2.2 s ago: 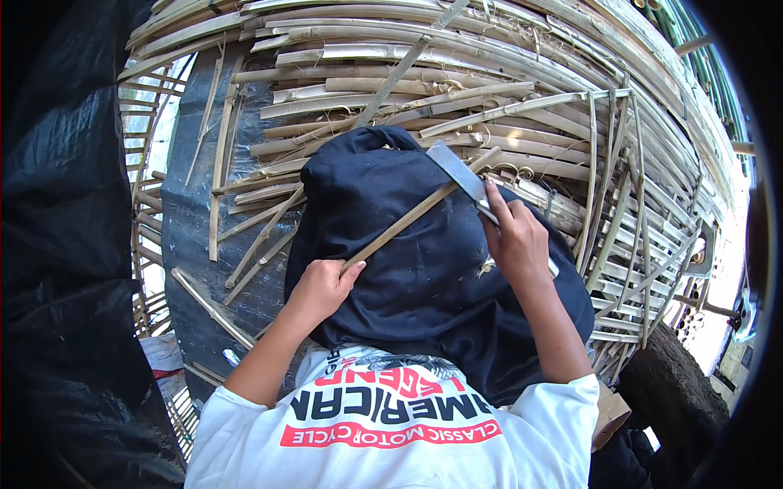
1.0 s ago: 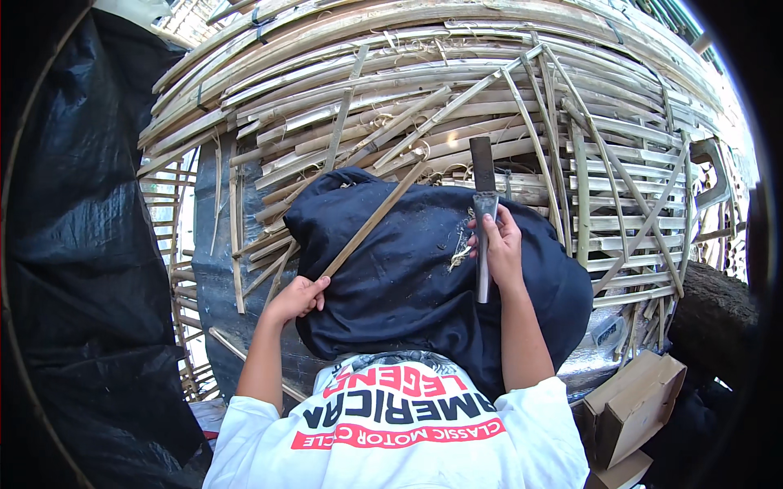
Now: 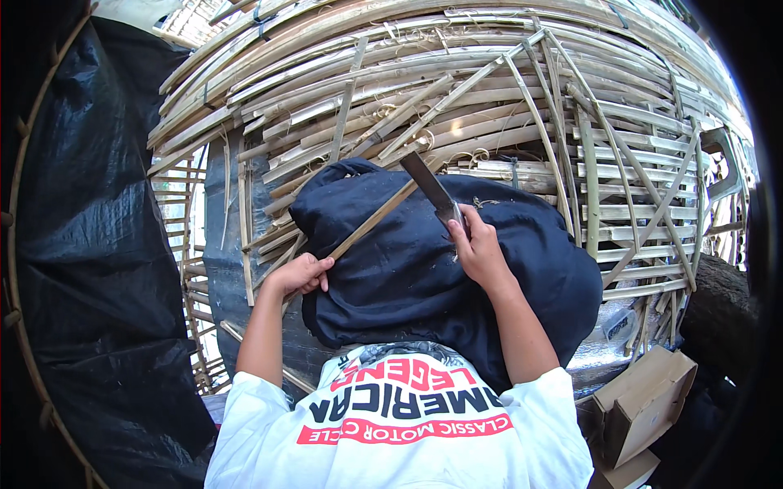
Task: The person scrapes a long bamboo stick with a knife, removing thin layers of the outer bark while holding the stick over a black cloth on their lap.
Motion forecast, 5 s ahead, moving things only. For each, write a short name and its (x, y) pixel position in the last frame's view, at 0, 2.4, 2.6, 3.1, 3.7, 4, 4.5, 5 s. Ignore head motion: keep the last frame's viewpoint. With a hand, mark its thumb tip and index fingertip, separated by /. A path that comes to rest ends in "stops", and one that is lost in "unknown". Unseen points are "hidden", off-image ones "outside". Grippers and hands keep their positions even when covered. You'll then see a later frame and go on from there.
metal-handled knife: (448, 213) (422, 221) (432, 216) (430, 225) (436, 223) (440, 224) (450, 222) (463, 217)
right hand: (450, 224)/(450, 216) (411, 231)/(437, 224) (418, 226)/(447, 225) (416, 232)/(447, 234) (422, 233)/(455, 232) (426, 233)/(460, 232) (437, 231)/(470, 228) (453, 221)/(486, 220)

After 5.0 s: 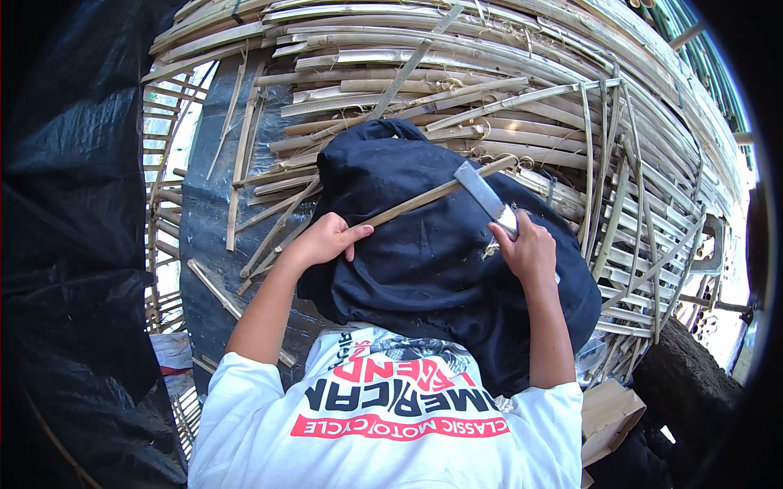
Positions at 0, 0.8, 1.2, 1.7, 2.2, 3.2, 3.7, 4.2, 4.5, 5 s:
long bamboo stick: (401, 209) (402, 203) (401, 203) (400, 201) (402, 197) (396, 200) (398, 199) (398, 199) (399, 201) (410, 191)
metal-handled knife: (505, 220) (487, 206) (464, 209) (477, 202) (486, 190) (476, 188) (465, 192) (462, 193) (470, 194) (539, 188)
right hand: (497, 221)/(523, 229) (471, 212)/(501, 219) (451, 217)/(483, 221) (461, 206)/(488, 214) (470, 195)/(498, 202) (463, 192)/(490, 201) (461, 186)/(487, 197) (446, 201)/(478, 206) (454, 201)/(480, 208) (527, 185)/(547, 202)

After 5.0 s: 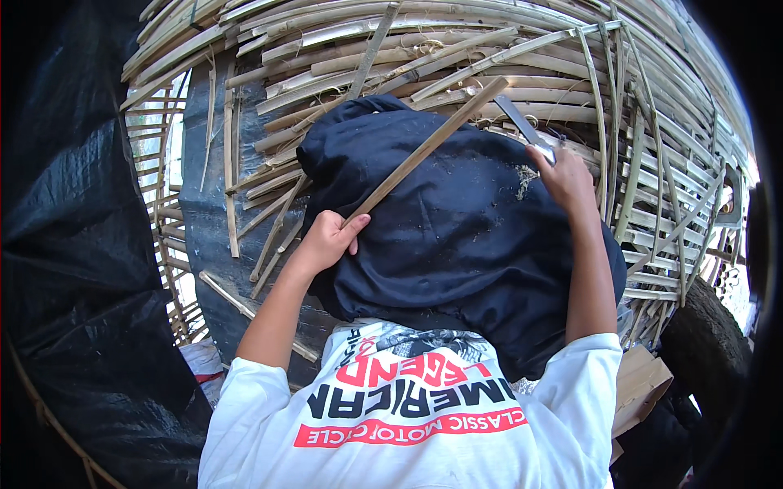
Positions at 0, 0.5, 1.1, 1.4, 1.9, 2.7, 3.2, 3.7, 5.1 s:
long bamboo stick: (399, 174) (401, 174) (410, 189) (444, 193) (389, 192) (398, 199) (397, 204) (402, 197) (391, 199)
metal-handled knife: (544, 149) (527, 170) (577, 249) (598, 270) (558, 234) (495, 135) (477, 162) (513, 123) (456, 155)
left hand: (369, 217)/(351, 250) (369, 217)/(350, 254) (362, 213)/(323, 217) (360, 222)/(320, 223) (343, 254)/(329, 278) (377, 239)/(362, 254) (372, 241)/(360, 255) (379, 230)/(367, 248) (366, 238)/(348, 267)
right hand: (530, 148)/(555, 163) (514, 168)/(519, 178) (567, 246)/(560, 242) (586, 266)/(584, 258) (572, 242)/(548, 233) (481, 150)/(518, 139) (463, 174)/(504, 165) (493, 134)/(535, 137) (442, 171)/(476, 157)

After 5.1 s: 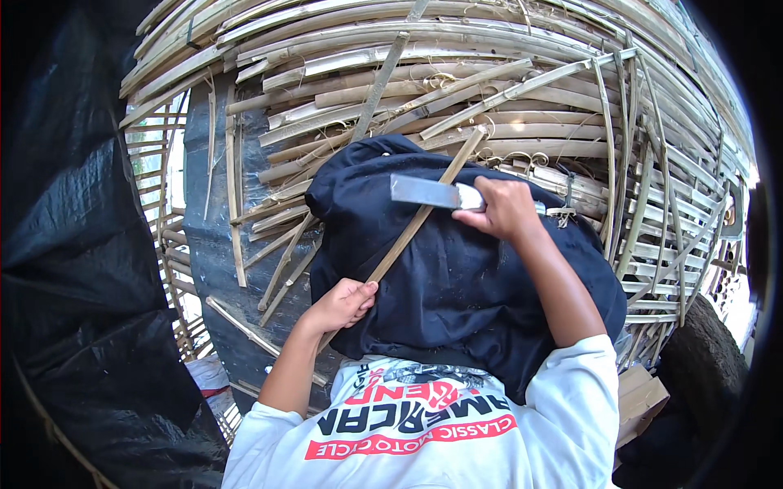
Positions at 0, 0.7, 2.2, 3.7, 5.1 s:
long bamboo stick: (401, 242) (403, 237) (410, 234) (415, 232) (381, 285)
metal-handled knife: (467, 198) (485, 174) (480, 197) (565, 242) (583, 273)
left hand: (377, 282)/(359, 309) (380, 277)/(361, 303) (387, 278)/(377, 307) (380, 278)/(376, 307) (406, 285)/(426, 260)
right hand: (453, 216)/(487, 199) (474, 182)/(509, 173) (462, 212)/(503, 203) (546, 249)/(554, 244) (558, 268)/(569, 261)

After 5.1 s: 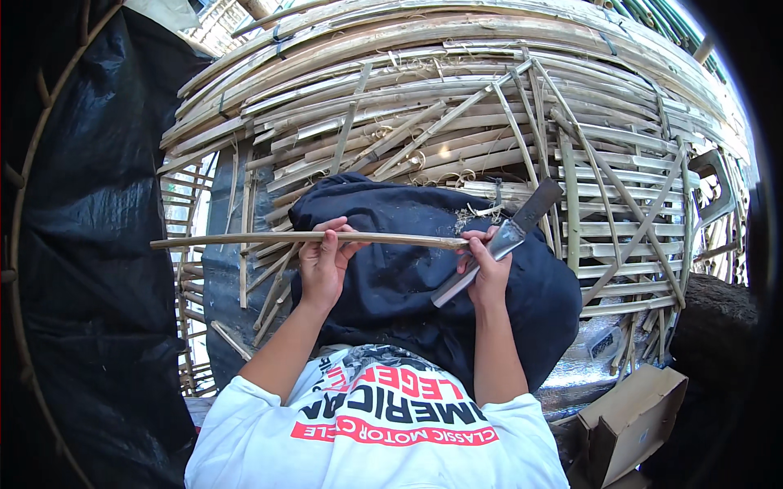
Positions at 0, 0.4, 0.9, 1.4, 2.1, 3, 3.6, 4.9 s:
long bamboo stick: (313, 237) (341, 233) (339, 228) (289, 228) (305, 244) (167, 187) (328, 269) (352, 235)
metal-handled knife: (503, 241) (529, 245) (543, 245) (506, 237) (477, 237) (490, 240) (462, 222) (391, 229)
left hand: (325, 231)/(342, 220) (310, 235)/(330, 222) (246, 237)/(264, 218) (157, 234)/(183, 224) (171, 175)/(206, 180) (88, 81)/(141, 101) (372, 216)/(362, 255) (334, 266)/(332, 289)
right hand: (473, 239)/(486, 234) (514, 235)/(523, 233) (538, 234)/(540, 227) (485, 236)/(495, 234) (455, 249)/(461, 245) (467, 245)/(472, 243) (416, 234)/(432, 225) (391, 236)/(400, 229)

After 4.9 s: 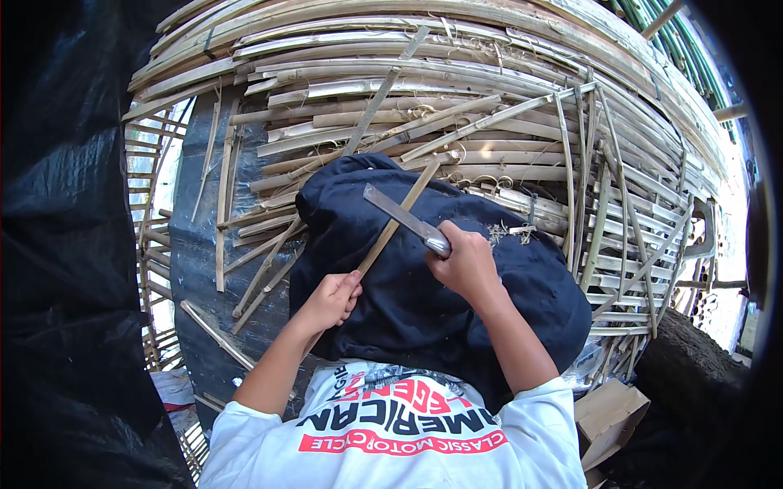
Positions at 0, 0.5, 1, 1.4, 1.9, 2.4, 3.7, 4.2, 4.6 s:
long bamboo stick: (384, 237) (388, 244) (388, 240) (387, 241) (383, 243) (389, 234) (385, 239) (404, 222) (394, 238)
metal-handled knife: (434, 240) (438, 211) (451, 187) (426, 225) (428, 216) (435, 210) (423, 231) (475, 164) (432, 235)
left hand: (359, 273)/(355, 300) (371, 277)/(367, 298) (371, 272)/(371, 293) (371, 273)/(371, 296) (366, 275)/(367, 295) (368, 274)/(367, 296) stops
right hand: (434, 248)/(446, 242) (454, 208)/(454, 203) (467, 184)/(467, 180) (446, 231)/(444, 222) (450, 206)/(450, 202) (450, 215)/(452, 209) (440, 233)/(443, 225) (489, 175)/(490, 170) (431, 243)/(443, 234)

